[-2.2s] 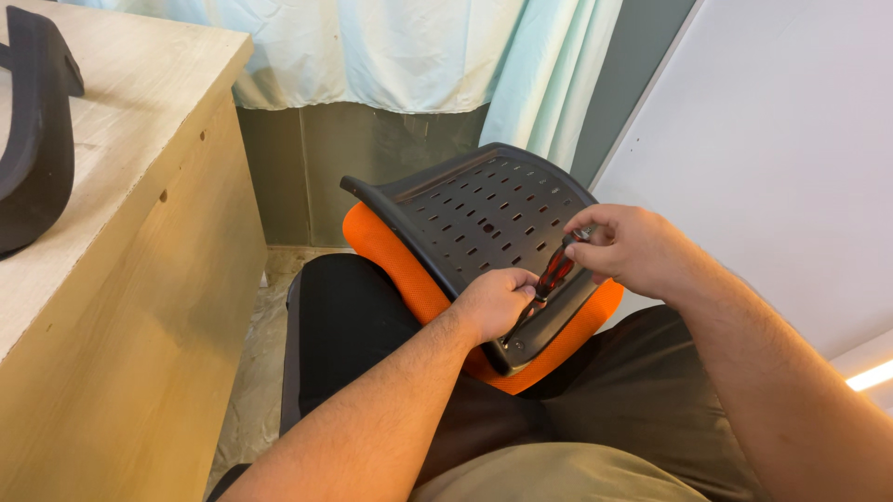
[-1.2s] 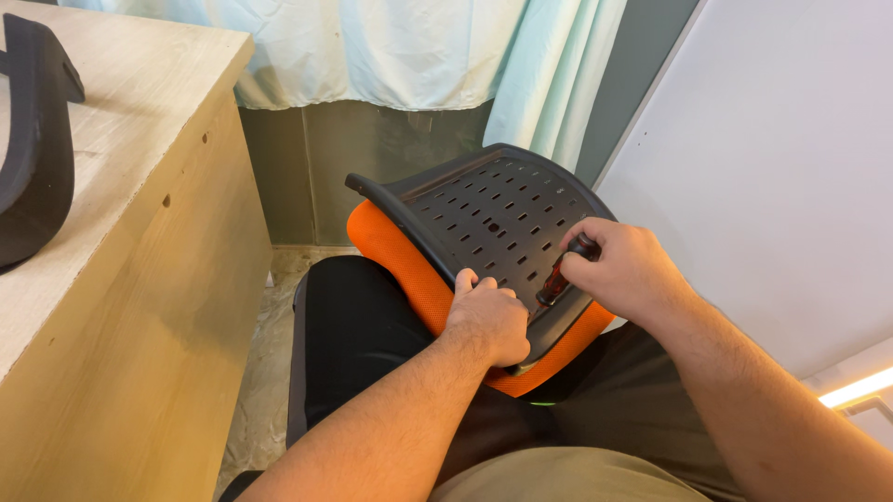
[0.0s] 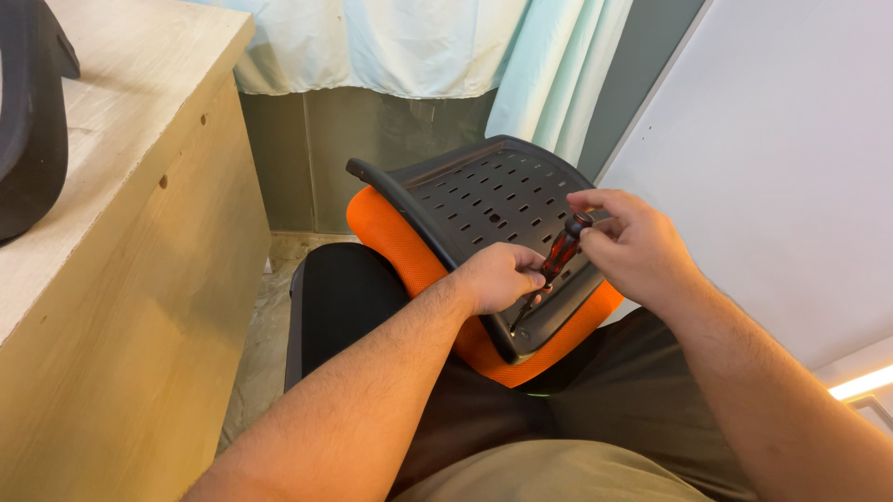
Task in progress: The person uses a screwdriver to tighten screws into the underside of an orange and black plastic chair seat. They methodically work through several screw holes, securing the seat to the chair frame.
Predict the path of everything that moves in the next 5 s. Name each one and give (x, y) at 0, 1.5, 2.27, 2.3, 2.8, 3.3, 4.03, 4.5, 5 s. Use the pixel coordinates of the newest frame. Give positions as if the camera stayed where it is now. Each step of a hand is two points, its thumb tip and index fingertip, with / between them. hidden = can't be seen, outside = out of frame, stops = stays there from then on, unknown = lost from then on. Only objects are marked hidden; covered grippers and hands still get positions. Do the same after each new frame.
red and black screwdriver: (555, 262) (480, 214) (494, 212) (490, 212) (439, 200) (439, 203) (448, 215) (463, 228) (466, 252)
orange and black chair seat: (488, 243) (494, 243) (484, 246) (482, 246) (474, 257) (487, 250) stops
left hand: (548, 282)/(556, 275) (500, 223)/(491, 218) (513, 219)/(505, 215) (510, 217)/(502, 214) (461, 210)/(450, 206) (462, 210)/(449, 207) (468, 228)/(451, 222) (484, 235)/(477, 230) (484, 262)/(473, 255)
right hand: (582, 228)/(574, 207) (535, 312)/(535, 305) (521, 299)/(534, 280) (520, 300)/(534, 281) (550, 300)/(563, 286) (600, 291)/(610, 291) (539, 250)/(529, 253) (586, 250)/(580, 256) (612, 245)/(607, 244)

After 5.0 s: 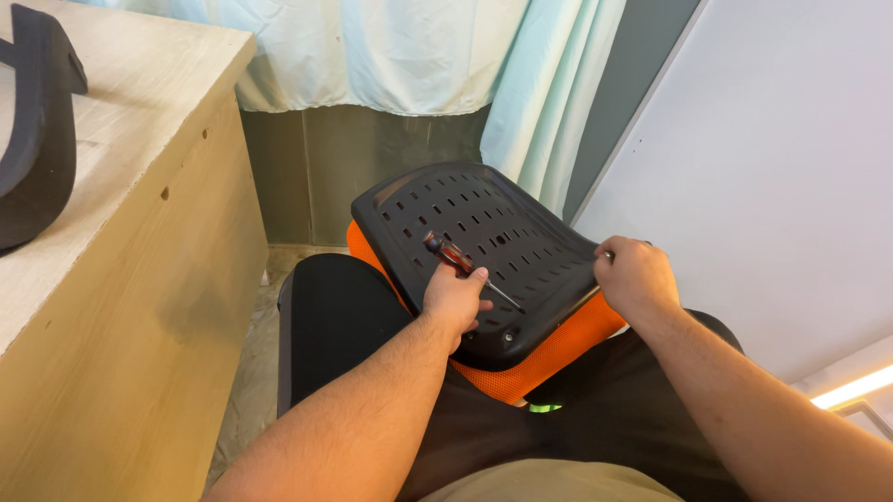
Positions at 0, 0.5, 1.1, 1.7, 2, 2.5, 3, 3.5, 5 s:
red and black screwdriver: (463, 265) (486, 262) (481, 268) (500, 272) (540, 275) (581, 272) (567, 283) (549, 292) (535, 283)
left hand: (481, 275)/(471, 268) (502, 276)/(489, 262) (498, 280)/(488, 271) (514, 283)/(503, 270) (542, 294)/(534, 274) (537, 334)/(517, 331) (492, 335)/(501, 333) (503, 346)/(501, 343) (518, 344)/(505, 345)
right hand: (606, 258)/(602, 258) (546, 296)/(540, 298) (568, 273)/(563, 268) (580, 281)/(593, 276) (568, 276)/(569, 233) (601, 249)/(607, 236) (580, 260)/(593, 229) (562, 269)/(568, 236) (535, 252)/(526, 225)

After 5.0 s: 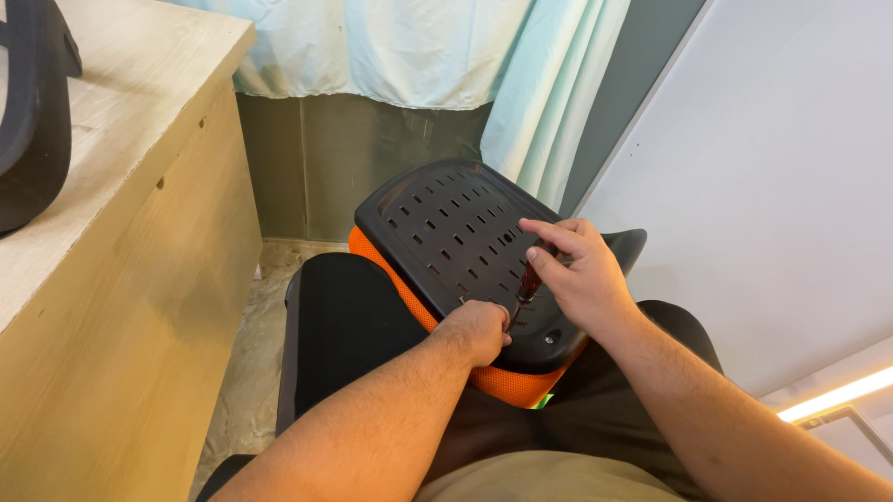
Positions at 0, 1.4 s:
left hand: (511, 342)/(498, 343) (544, 291)/(548, 285)
right hand: (531, 251)/(523, 223) (560, 241)/(551, 226)

